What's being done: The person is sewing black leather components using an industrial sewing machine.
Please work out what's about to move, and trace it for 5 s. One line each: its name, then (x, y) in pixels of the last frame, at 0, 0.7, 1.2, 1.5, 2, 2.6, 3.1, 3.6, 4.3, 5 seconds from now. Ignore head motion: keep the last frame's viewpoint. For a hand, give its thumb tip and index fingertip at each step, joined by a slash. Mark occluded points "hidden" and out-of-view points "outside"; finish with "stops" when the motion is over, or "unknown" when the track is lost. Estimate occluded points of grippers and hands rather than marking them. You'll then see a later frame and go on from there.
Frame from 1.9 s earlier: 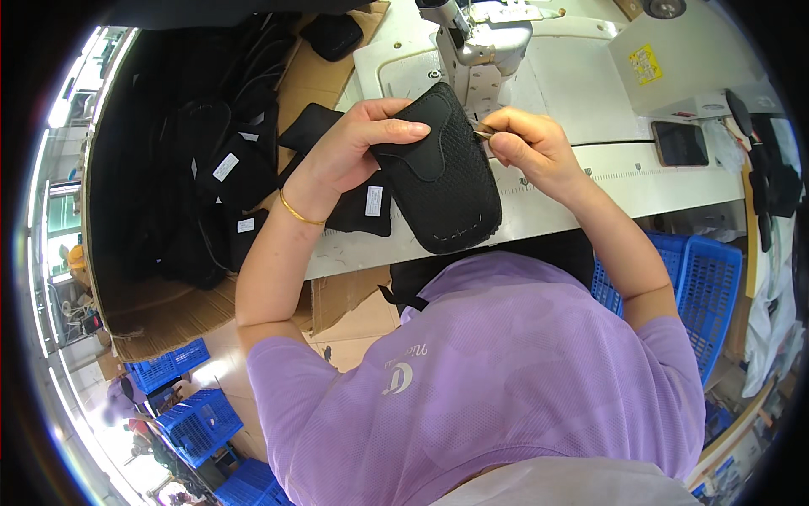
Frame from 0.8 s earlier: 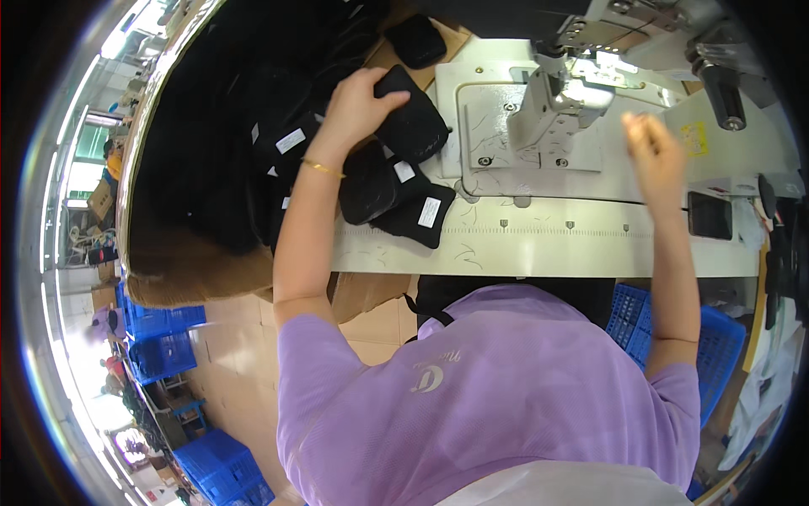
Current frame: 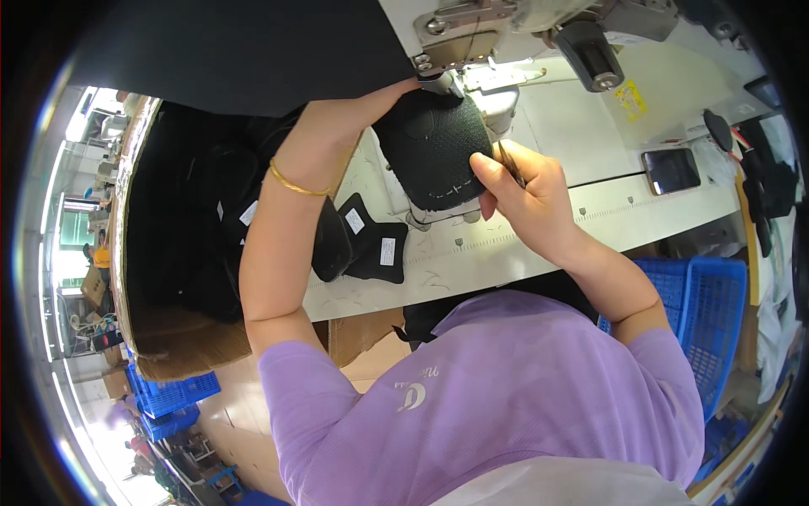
metal thread snips: (511, 164) (511, 167) (515, 165) (502, 147) (503, 123) (508, 119) (518, 115) (514, 114) (487, 175) (491, 251)
black shoe tongue piece: (434, 147) (425, 147) (439, 141) (437, 135) (428, 119) (422, 117) (432, 126) (414, 106) (414, 193) (435, 218)
left hand: (404, 76)/(409, 61) (367, 70)/(378, 57) (422, 164)/(431, 143) (418, 146)/(441, 129) (421, 137)/(441, 109) (430, 144)/(435, 118) (468, 165)/(475, 144) (460, 146)/(463, 123) (400, 164)/(405, 141) (421, 176)/(436, 178)
right hand: (476, 158)/(489, 191) (478, 160)/(490, 202) (483, 156)/(494, 195) (473, 140)/(479, 181) (471, 119)/(471, 162) (476, 118)/(468, 153) (485, 114)/(490, 158) (481, 114)/(482, 159) (487, 182)/(486, 182) (477, 241)/(486, 219)

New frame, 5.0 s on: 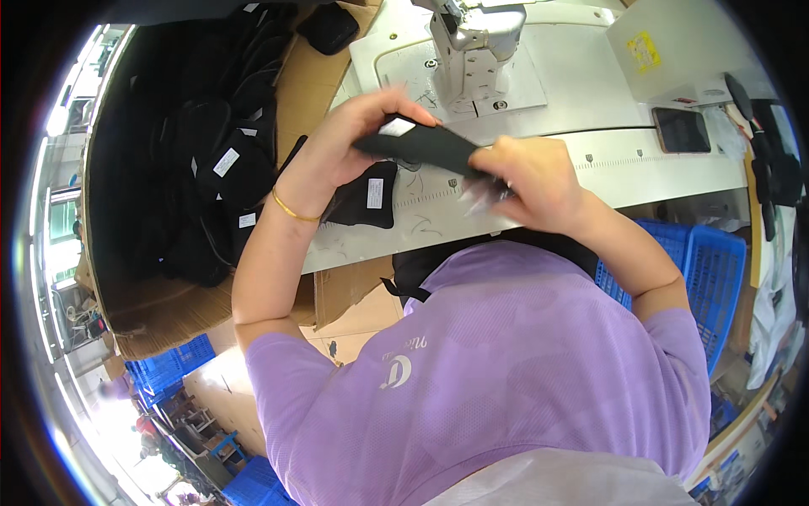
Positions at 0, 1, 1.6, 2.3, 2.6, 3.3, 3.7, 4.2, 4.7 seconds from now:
metal thread snips: (490, 192) (573, 79) (512, 94) (495, 113) (519, 109) (526, 107) (527, 150) (521, 152) (537, 148)
black shoe tongue piece: (427, 147) (560, 127) outside outside outside hidden hidden hidden hidden
black shoe tongue piece: (329, 28) (323, 27) (328, 28) (421, 117) (421, 84) (435, 111) (454, 149) (468, 163) (458, 151)
left hand: (411, 107)/(428, 111) (359, 52)/(358, 38) (327, 36)/(324, 29) (418, 114)/(391, 65) (409, 23)/(424, 17) (418, 62)/(420, 58) (437, 103)/(431, 98) (465, 148)/(454, 129) (446, 114)/(433, 108)
right hand: (474, 181)/(485, 156) (552, 90)/(549, 99) (487, 95)/(507, 115) (451, 121)/(449, 128) (474, 96)/(478, 107) (488, 106)/(469, 102) (499, 144)/(494, 132) (490, 153)/(494, 142) (499, 148)/(503, 130)

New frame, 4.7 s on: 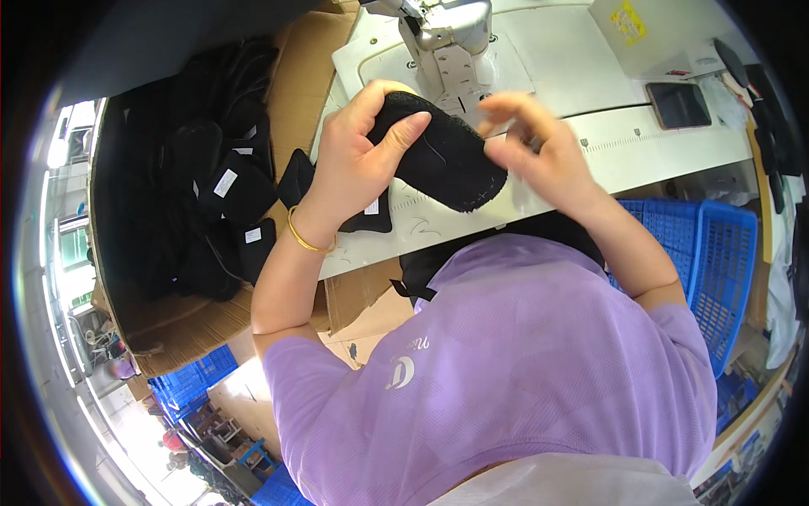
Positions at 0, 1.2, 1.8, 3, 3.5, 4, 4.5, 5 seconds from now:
metal thread snips: (526, 139) (492, 92) (469, 52) (488, 35) (497, 33) (502, 40) (470, 119) (459, 124)
black shoe tongue piece: (440, 152) (396, 55) (387, 49) (374, 62) (362, 51) (352, 37) (388, 128) (423, 169)
left hand: (425, 116)/(414, 111) (391, 100)/(405, 78) (384, 74)/(404, 43) (409, 98)/(404, 73) (433, 73)/(431, 49) (432, 66)/(423, 40) (370, 100)/(372, 86) (407, 133)/(420, 124)
right hand: (485, 143)/(489, 124) (446, 87)/(470, 125) (434, 51)/(447, 90) (447, 35)/(448, 87) (452, 35)/(461, 92) (458, 39)/(451, 79) (469, 120)/(470, 116) (465, 145)/(469, 123)

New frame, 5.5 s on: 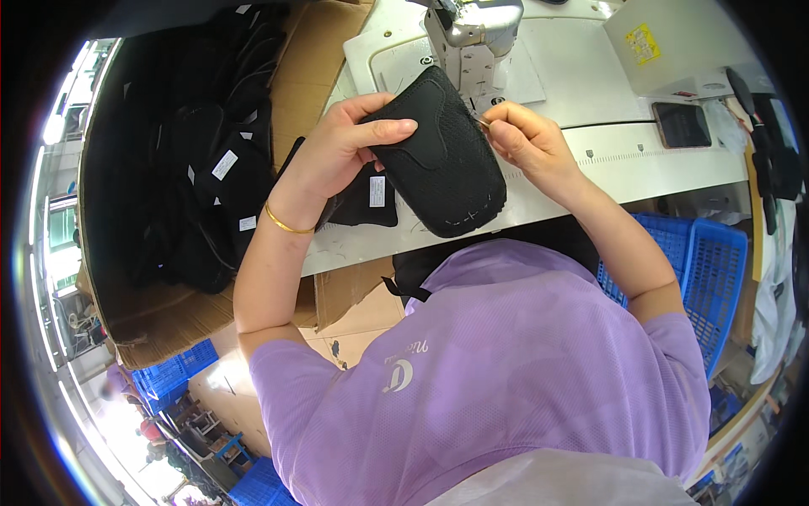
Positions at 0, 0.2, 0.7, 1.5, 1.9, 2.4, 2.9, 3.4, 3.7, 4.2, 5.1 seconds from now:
metal thread snips: (485, 124) (488, 127) (508, 134) (490, 111) (507, 76) (496, 105) (509, 75) (501, 44) (507, 39) (502, 38) (514, 34)
black shoe tongue piece: (439, 154) (439, 163) (492, 182) hidden hidden hidden hidden hidden hidden hidden hidden
black shoe tongue piece: (293, 173) (293, 173) (293, 173) (392, 108) (430, 72) (414, 59) (422, 35) (413, 17) (379, 10) (414, 20) outside
left hand: (407, 122)/(419, 116) (408, 126)/(420, 120) (428, 190)/(400, 146) (424, 165)/(439, 137) (407, 23)/(414, 8) (365, 6)/outside (403, 77)/(428, 49) (401, 63)/(425, 27) (435, 71)/(439, 36) (439, 85)/(420, 64) (455, 61)/(458, 37)
right hand: (491, 123)/(480, 134) (484, 135)/(480, 130) (493, 145)/(488, 141) (467, 115)/(460, 132) (473, 82)/(474, 92) (464, 97)/(473, 121) (473, 67)/(478, 108) (469, 41)/(454, 73) (473, 36)/(462, 73) (471, 37)/(462, 76) (485, 32)/(477, 74)

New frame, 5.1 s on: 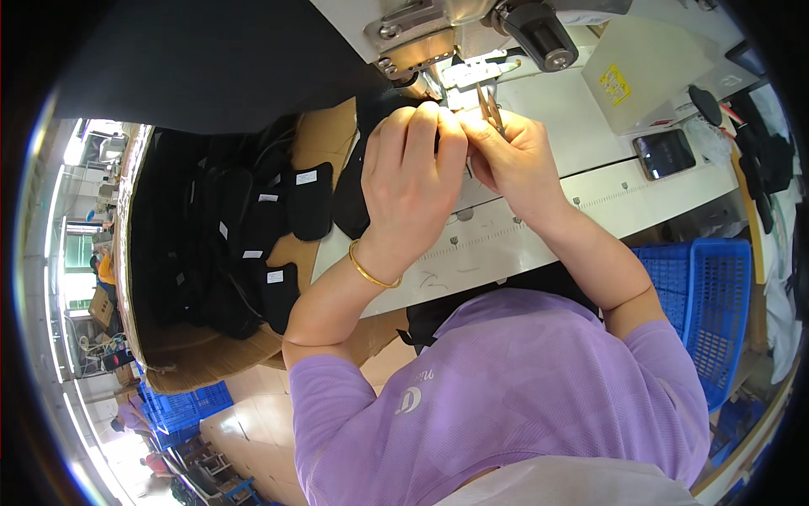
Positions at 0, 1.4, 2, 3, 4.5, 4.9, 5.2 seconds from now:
metal thread snips: (490, 110) (500, 199) (479, 180) (494, 173) (477, 122) (486, 117) (489, 115)
black shoe tongue piece: (386, 114) (444, 192) (449, 219) hidden hidden hidden hidden
black shoe tongue piece: (353, 188) (353, 188) (353, 188) (422, 172) (405, 127) (375, 123) (377, 133)
left hand: (445, 139)/(444, 120) (397, 159)/(423, 176) (425, 194)/(431, 201) (412, 116)/(413, 98) (398, 135)/(419, 106) (418, 150)/(428, 120) (444, 136)/(429, 123)
right hand: (466, 112)/(463, 149) (467, 212)/(474, 196) (477, 190)/(477, 203) (468, 178)/(475, 184) (449, 126)/(457, 164) (454, 117)/(455, 157) (458, 118)/(460, 159)

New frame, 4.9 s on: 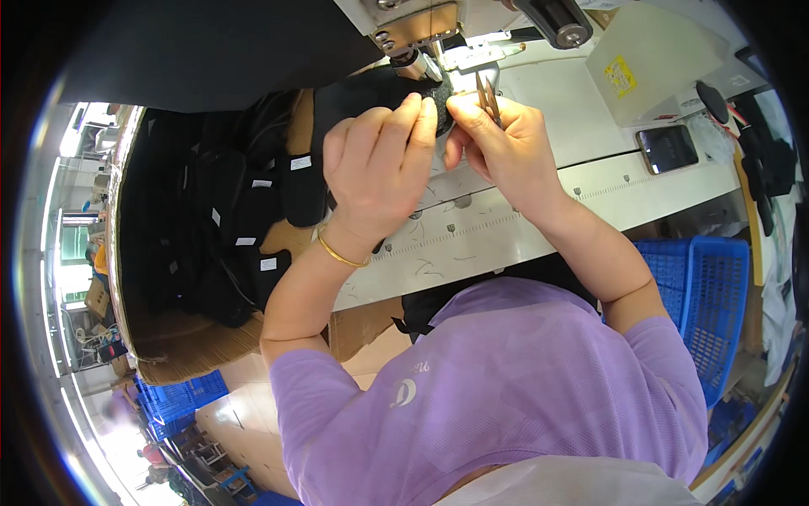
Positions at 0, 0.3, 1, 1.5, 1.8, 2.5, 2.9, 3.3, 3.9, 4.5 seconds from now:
metal thread snips: (489, 101) (492, 100) (503, 97) (505, 102) (509, 129) (460, 181) (493, 213) (478, 162) (479, 158) (518, 163)
black shoe tongue piece: (373, 104) (374, 115) (388, 109) (379, 91) (422, 110) (434, 219) (437, 185) (434, 184) (440, 198) hidden
black shoe tongue piece: (344, 199) (344, 199) (344, 199) (344, 199) (344, 199) (344, 199) (344, 199) (344, 199) (344, 199) (379, 196)
left hand: (417, 134)/(429, 103) (444, 121)/(429, 107) (447, 134)/(453, 116) (442, 125)/(445, 102) (405, 115)/(419, 83) (420, 185)/(436, 167) (398, 149)/(421, 155) (399, 176)/(410, 161) (420, 195)/(422, 183) (380, 192)/(378, 166)
right hand: (455, 101)/(456, 142) (459, 102)/(460, 144) (468, 99)/(473, 144) (473, 104)/(468, 145) (495, 118)/(463, 140) (463, 190)/(476, 175) (469, 228)/(470, 207) (478, 160)/(473, 175) (472, 175)/(475, 183) (490, 151)/(497, 143)

